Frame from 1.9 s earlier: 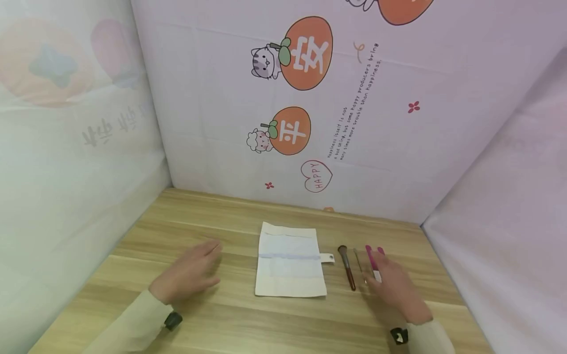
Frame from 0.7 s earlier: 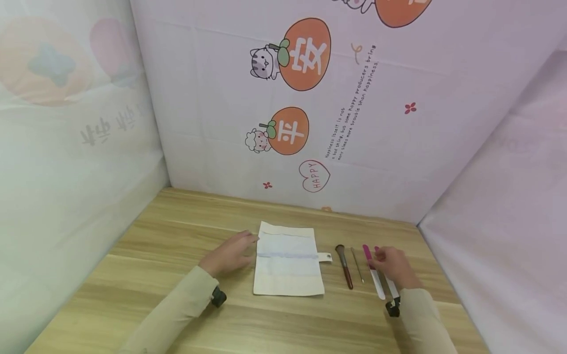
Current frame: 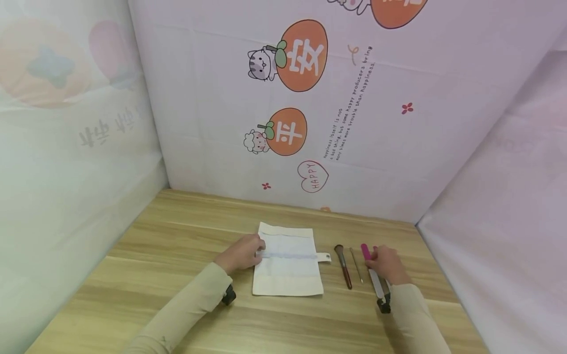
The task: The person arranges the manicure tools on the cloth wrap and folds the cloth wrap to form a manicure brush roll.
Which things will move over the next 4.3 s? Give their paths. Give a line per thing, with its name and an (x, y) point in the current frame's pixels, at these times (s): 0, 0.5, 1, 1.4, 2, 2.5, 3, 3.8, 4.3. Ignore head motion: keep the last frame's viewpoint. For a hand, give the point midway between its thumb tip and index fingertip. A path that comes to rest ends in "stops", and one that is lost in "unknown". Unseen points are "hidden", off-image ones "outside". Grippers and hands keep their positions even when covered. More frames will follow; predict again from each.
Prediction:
pink and white nail file: (371, 269) (369, 264) (354, 248) (325, 237) (278, 224) (267, 224) (264, 237) (262, 250) (263, 252)
right hand: (373, 263) (372, 258) (359, 240) (331, 228) (285, 217) (274, 217) (273, 230) stops

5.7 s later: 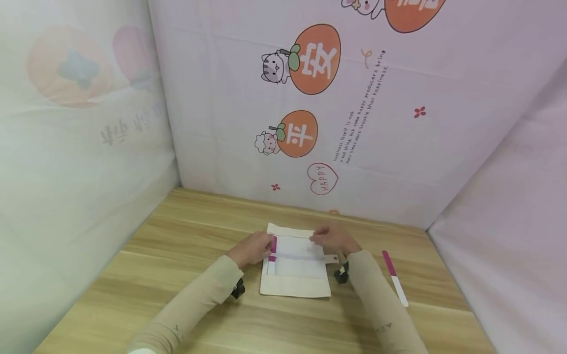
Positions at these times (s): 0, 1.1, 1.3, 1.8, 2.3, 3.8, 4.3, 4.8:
pink and white nail file: (395, 277) (396, 277) (395, 276) (394, 274) (391, 268) (298, 229) (290, 222) (287, 228)
right hand: (318, 237) (399, 263) (397, 264) (398, 263) (396, 257) (302, 216) (297, 209) (295, 216)

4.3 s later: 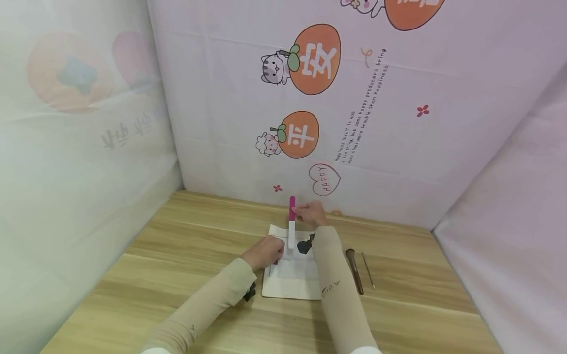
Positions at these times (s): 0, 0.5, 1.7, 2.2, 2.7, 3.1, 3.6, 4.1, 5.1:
pink and white nail file: (291, 223) (289, 229) (285, 255) (286, 255) (285, 257) (285, 261) (286, 266) stops
left hand: (284, 255) (286, 255) (286, 256) (285, 255) (285, 256) (286, 255) (288, 257) (295, 258) (301, 258)
right hand: (299, 211) (297, 217) (295, 243) (296, 235) (295, 237) (296, 241) (313, 240) (358, 252) (359, 254)

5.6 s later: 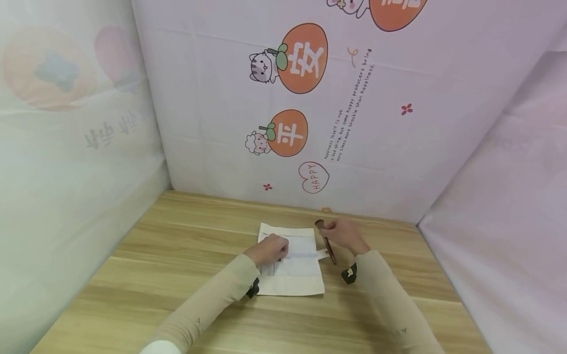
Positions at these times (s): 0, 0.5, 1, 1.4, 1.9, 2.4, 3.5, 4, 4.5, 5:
brown-handled dusting brush: (326, 242) (294, 235) (289, 231) (287, 240) (288, 251) (288, 258) (288, 263) stops
right hand: (332, 234) (301, 229) (296, 224) (292, 231) (295, 243) (295, 241) (295, 247) (302, 247) (345, 245) (361, 253)

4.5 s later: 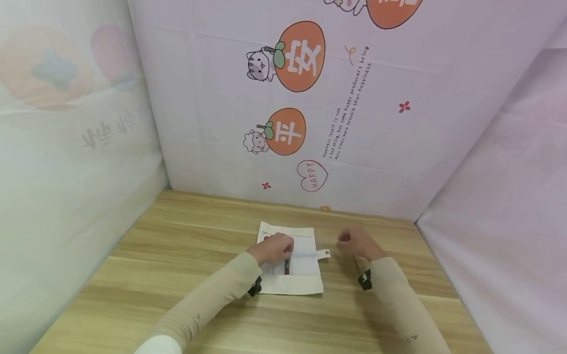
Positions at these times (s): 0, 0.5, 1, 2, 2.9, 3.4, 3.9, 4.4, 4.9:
thin metal cuticle pusher: (357, 265) (357, 265) (355, 263) (327, 237) (292, 236) (288, 245) (289, 255) (289, 259) (286, 259)
right hand: (344, 243) (360, 251) (359, 256) (336, 226) (303, 220) (299, 234) (301, 243) (301, 237) (299, 239)

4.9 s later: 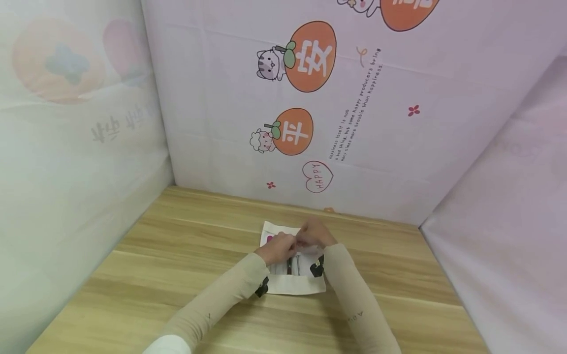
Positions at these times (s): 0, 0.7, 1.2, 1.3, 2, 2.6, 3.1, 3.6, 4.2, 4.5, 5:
cream cloth tool wrap: (295, 263) (295, 263) (295, 263) (295, 263) (291, 260) (293, 252) (296, 243) (299, 253) (297, 262) stops
left hand: (299, 253) (301, 252) (269, 227) (264, 225) (272, 225) (269, 220) (260, 231) (266, 268) (266, 281) (259, 277) (265, 280)
right hand: (304, 240) (306, 246) (328, 258) (329, 265) (327, 292) (333, 271) (343, 240) (341, 233) (335, 235) (342, 246) (342, 292)

